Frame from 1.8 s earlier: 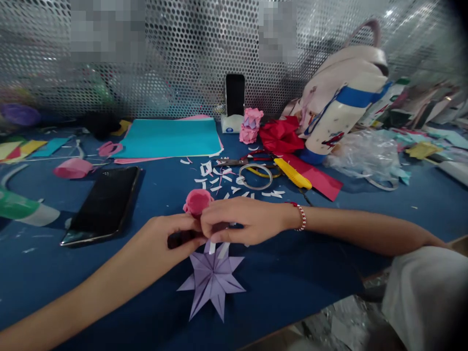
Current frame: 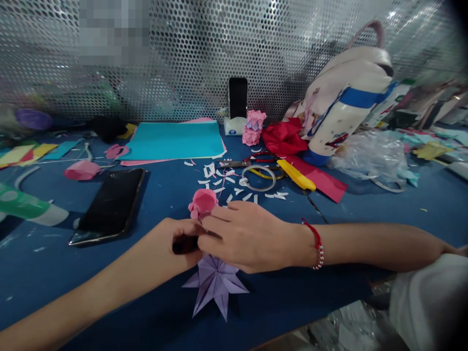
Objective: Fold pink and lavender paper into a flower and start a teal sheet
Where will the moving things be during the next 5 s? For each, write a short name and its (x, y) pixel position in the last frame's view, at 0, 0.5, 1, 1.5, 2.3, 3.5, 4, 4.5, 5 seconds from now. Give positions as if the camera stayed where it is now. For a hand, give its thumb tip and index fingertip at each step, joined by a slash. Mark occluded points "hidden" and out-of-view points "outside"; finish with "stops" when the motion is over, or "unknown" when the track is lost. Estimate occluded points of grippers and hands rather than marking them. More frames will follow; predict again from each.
lavender paper star flower: (216, 276) (216, 274) (216, 273) (216, 271) (205, 275) stops
thin white tape roll: (259, 178) (259, 178) (259, 178) (259, 178) (254, 177) (233, 175) (229, 180) (230, 182) (245, 156)
left hand: (202, 249)/(214, 250) (206, 250)/(215, 247) (207, 252)/(214, 251) (206, 243)/(208, 245) (206, 238)/(215, 244) (228, 181)/(228, 162) (227, 187)/(227, 192) (227, 190)/(223, 176) (229, 174)/(215, 146)
right hand: (216, 247)/(211, 245) (210, 250)/(210, 238) (210, 257)/(211, 234) (214, 249)/(219, 238) (254, 190)/(257, 186) (236, 198)/(225, 176) (233, 191)/(226, 185) (232, 191)/(229, 190) (257, 155)/(250, 160)

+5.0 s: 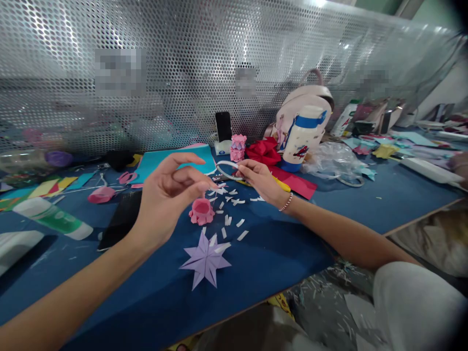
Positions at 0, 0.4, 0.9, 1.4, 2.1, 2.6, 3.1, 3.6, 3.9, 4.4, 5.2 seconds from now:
thin white tape roll: (229, 170) (227, 188) stops
small white tape strip: (220, 185) (220, 177) (216, 203) (201, 233) (205, 246) hidden hidden hidden hidden hidden hidden
left hand: (212, 180)/(203, 165) (209, 180)/(214, 172) (198, 219)/(210, 201) (196, 226)/(200, 230) (200, 237)/(203, 242) (200, 236)/(203, 242) (198, 237)/(200, 243) (198, 237)/(203, 240) (197, 238)/(204, 239) (196, 237)/(196, 245) (195, 240)/(197, 241)
right hand: (237, 168)/(233, 172) (229, 176)/(226, 179) (219, 197)/(223, 204) (201, 229)/(204, 230) (202, 239)/(204, 244) (201, 238)/(204, 241) (201, 241)/(204, 238) (200, 241)/(204, 240) (200, 239)/(204, 241) (198, 232)/(192, 235) (204, 233)/(188, 225)

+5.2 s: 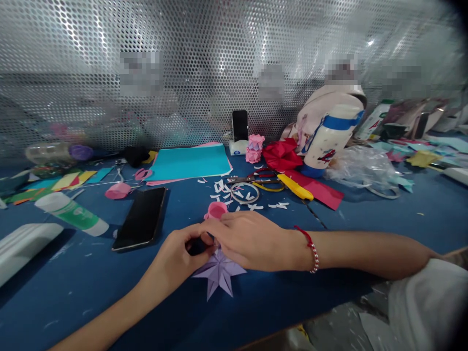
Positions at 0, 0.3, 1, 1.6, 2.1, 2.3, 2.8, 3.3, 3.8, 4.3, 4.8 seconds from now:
thin white tape roll: (244, 192) (244, 192) (244, 192) (244, 192) (244, 192) (244, 192) (244, 192) (243, 194) (239, 188) (241, 167) (233, 183)
left hand: (210, 247)/(212, 248) (213, 248)/(210, 250) (215, 244)/(214, 249) (209, 256)/(209, 264) (208, 248)/(208, 256) (211, 255)/(211, 262) (209, 242)/(206, 246) (212, 235)/(205, 248) (204, 226)/(206, 231) (216, 200)/(223, 184) (226, 206)/(234, 192)
right hand: (221, 242)/(205, 232) (219, 234)/(213, 231) (217, 219)/(214, 221) (224, 206)/(222, 209) (218, 262)/(225, 236) (219, 273)/(226, 241) (216, 242)/(233, 222) (236, 195)/(239, 195) (247, 194)/(248, 195) (241, 186)/(236, 185) (235, 188)/(234, 186)

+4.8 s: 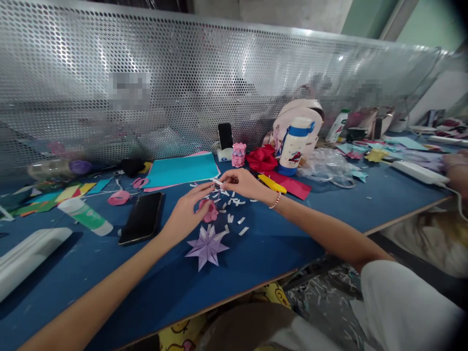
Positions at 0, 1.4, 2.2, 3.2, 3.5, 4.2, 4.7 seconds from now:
thin white tape roll: (219, 183) (212, 190) (213, 191) (213, 191) (215, 189) (212, 191) (209, 190)
left hand: (212, 201)/(219, 190) (203, 200)/(205, 187) (210, 205)/(220, 190) (207, 204)/(215, 197) (214, 209)/(223, 200) (206, 205)/(215, 194) (207, 201)/(204, 197)
right hand: (220, 187)/(219, 186) (219, 197)/(218, 195) (217, 199)/(214, 189) (214, 204)/(212, 194) (218, 198)/(215, 190) (216, 197)/(216, 202) (217, 197)/(213, 197)

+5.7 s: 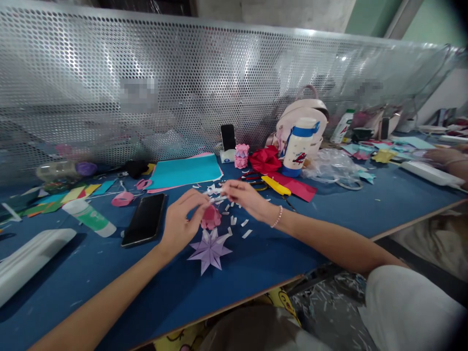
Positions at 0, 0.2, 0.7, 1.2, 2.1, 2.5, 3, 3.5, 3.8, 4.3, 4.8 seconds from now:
lavender paper star flower: (209, 250) (209, 250) (209, 250) (210, 249) (221, 240) (222, 242) (223, 243) (224, 243) (223, 238) (222, 236) (220, 236)
thin white tape roll: (215, 192) (232, 168) (238, 182) stops
small white tape strip: hidden (200, 189) (216, 202) (212, 195) (216, 218) (215, 226) hidden hidden hidden hidden hidden
left hand: (207, 202)/(209, 210) (196, 194)/(203, 200) (213, 203)/(224, 206) (196, 236)/(189, 241) (215, 223)/(214, 230) (214, 223)/(213, 233) (214, 223)/(213, 235) (215, 222)/(212, 236) (213, 220)/(212, 235) (210, 221)/(208, 237) (211, 218)/(208, 233)
right hand: (224, 184)/(224, 193) (236, 170)/(234, 176) (217, 196)/(222, 202) (221, 199)/(214, 195) (217, 215)/(205, 209) (214, 224)/(217, 225) (214, 229)/(216, 229) (214, 228)/(215, 228) (215, 227)/(216, 227) (214, 224)/(213, 223) (212, 225)/(218, 221)

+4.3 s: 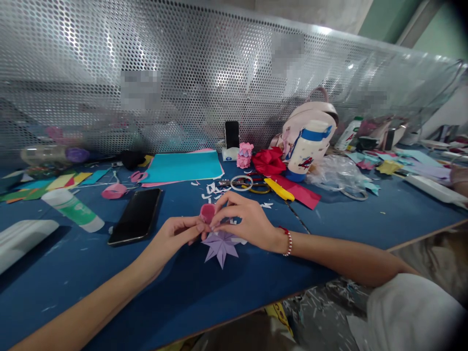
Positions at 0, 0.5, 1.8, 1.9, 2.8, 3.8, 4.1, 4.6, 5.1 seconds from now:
lavender paper star flower: (221, 243) (219, 242) (210, 257) stops
thin white tape roll: (241, 183) (241, 183) (213, 194) (213, 199) (214, 199) (215, 195) (220, 193) (223, 188) (223, 191)
left hand: (209, 224)/(206, 241) (210, 221)/(206, 237) (201, 218)/(207, 196) (204, 221)/(209, 193) (202, 213)/(208, 202) (207, 222)/(209, 220) (205, 223)/(213, 214) (207, 226)/(219, 213) (197, 210)/(201, 202)
right hand: (213, 228)/(212, 226) (211, 228)/(217, 224) (218, 208)/(218, 204) (215, 214)/(215, 210) (215, 219)/(215, 216) (217, 212)/(214, 214) (217, 210)/(217, 210) (222, 206)/(220, 211) (221, 205)/(219, 207)

